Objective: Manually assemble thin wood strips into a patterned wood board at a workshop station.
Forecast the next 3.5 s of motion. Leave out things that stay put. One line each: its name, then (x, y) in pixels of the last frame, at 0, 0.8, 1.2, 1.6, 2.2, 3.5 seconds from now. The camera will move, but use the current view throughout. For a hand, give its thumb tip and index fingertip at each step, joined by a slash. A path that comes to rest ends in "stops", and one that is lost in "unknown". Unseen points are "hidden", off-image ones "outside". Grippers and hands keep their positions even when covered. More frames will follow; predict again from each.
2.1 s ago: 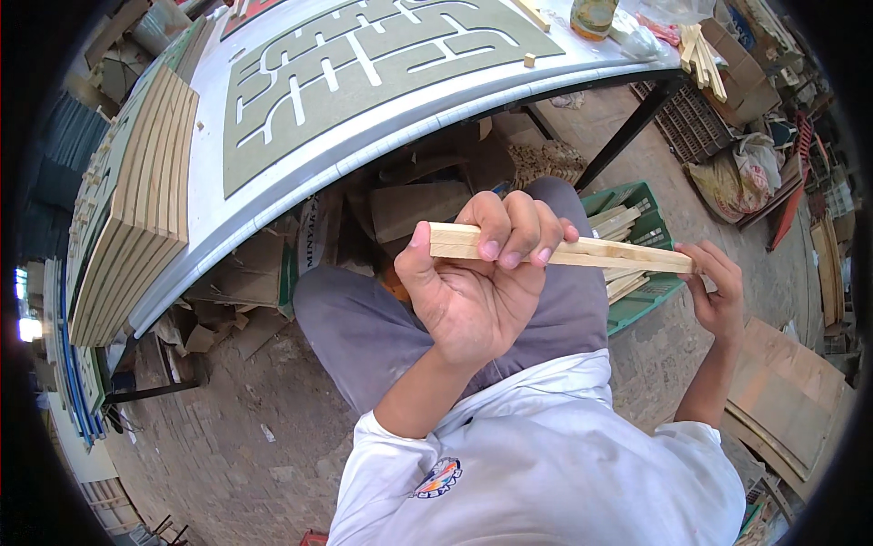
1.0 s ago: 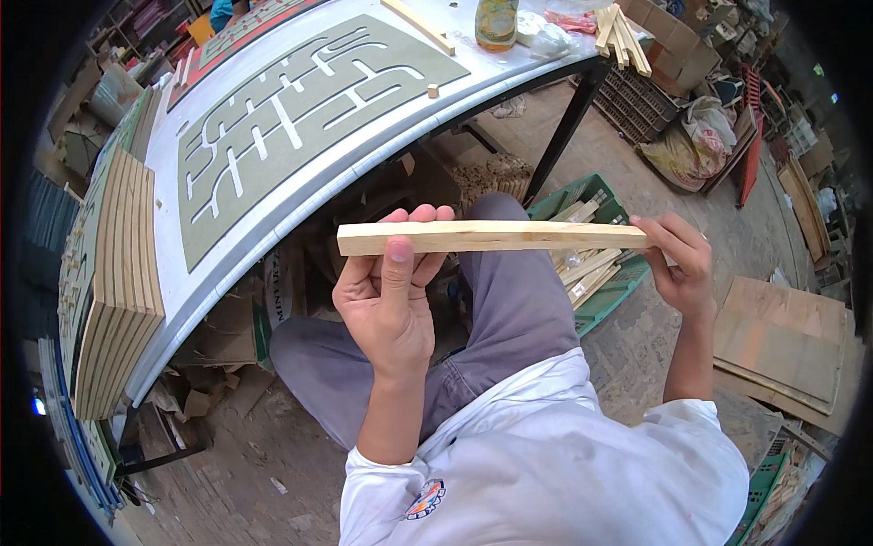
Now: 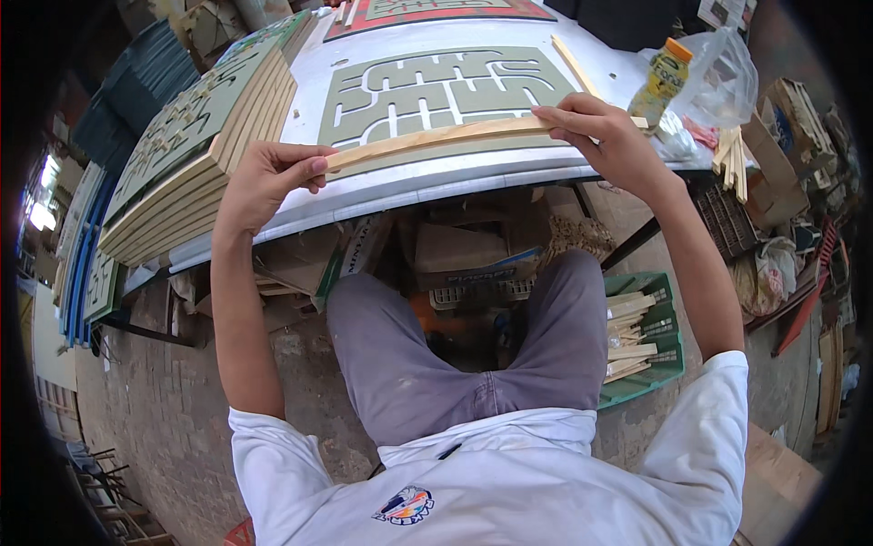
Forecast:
pair of long thin wood strips: (471, 131) (441, 136) (455, 133) (444, 134) (436, 138) (551, 286)
left hand: (325, 163)/(334, 155) (315, 169)/(320, 155) (302, 174)/(316, 160) (292, 181)/(318, 157) (312, 177)/(312, 148) (505, 162)/(513, 159)
right hand: (558, 139)/(533, 115) (552, 129)/(545, 123) (578, 124)/(572, 117) (595, 131)/(578, 122) (582, 127)/(576, 118) (596, 428)/(572, 431)

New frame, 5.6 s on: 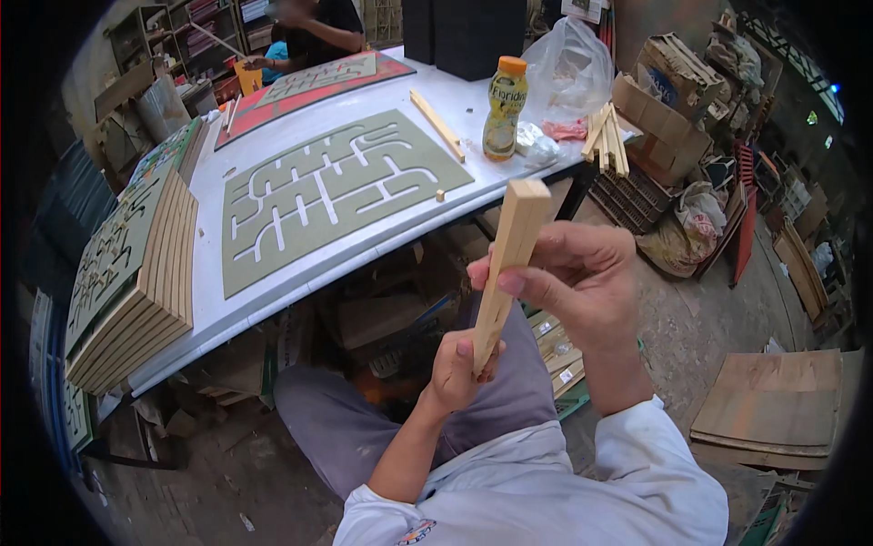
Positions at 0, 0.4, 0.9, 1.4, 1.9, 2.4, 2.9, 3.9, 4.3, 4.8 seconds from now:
pair of long thin wood strips: (505, 273) (301, 298) (307, 295) (325, 299) (318, 285) (329, 293) (352, 279) (414, 267) (435, 278) (448, 277)
white plastic glue bag: (535, 143) (535, 143) (535, 143) (535, 143) (535, 143) (535, 143) (535, 143) (565, 263) (520, 268) (515, 248)
left hand: (455, 341)/(495, 360) (254, 261)/(300, 296) (233, 245)/(272, 270) (234, 252)/(289, 271) (252, 269)/(320, 272) (300, 309)/(362, 292) (328, 301)/(375, 294) (416, 334)/(452, 324) (430, 345)/(462, 326) (434, 343)/(469, 329)
right hand: (502, 285)/(488, 244) (464, 379)/(447, 349) (458, 387)/(450, 383) (471, 375)/(460, 370) (457, 378)/(455, 324) (459, 378)/(456, 356) (534, 129)/(546, 123) (645, 248)/(533, 221) (534, 284)/(505, 210) (527, 277)/(494, 202)

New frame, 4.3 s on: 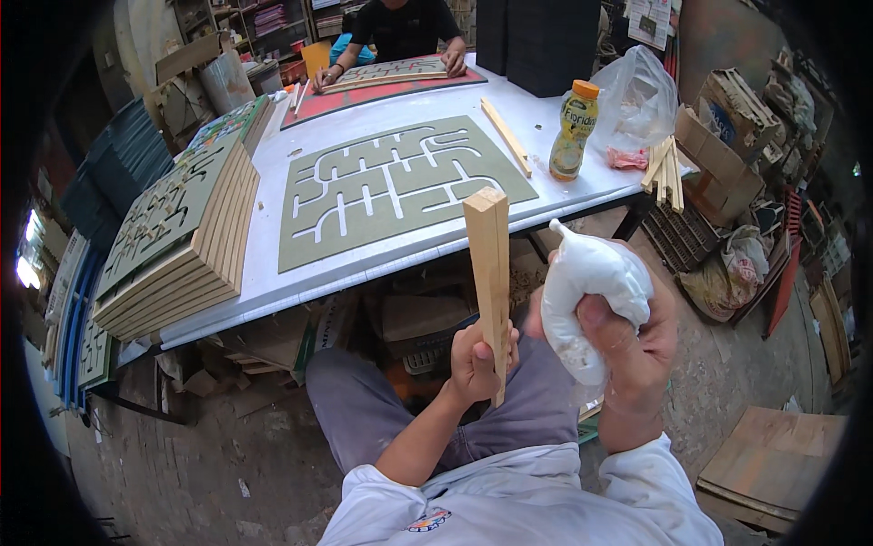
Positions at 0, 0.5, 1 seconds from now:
white plastic glue bag: (589, 289) (595, 272) (586, 271)
right hand: (596, 306)/(574, 234) (597, 299)/(566, 224) (568, 297)/(564, 218)

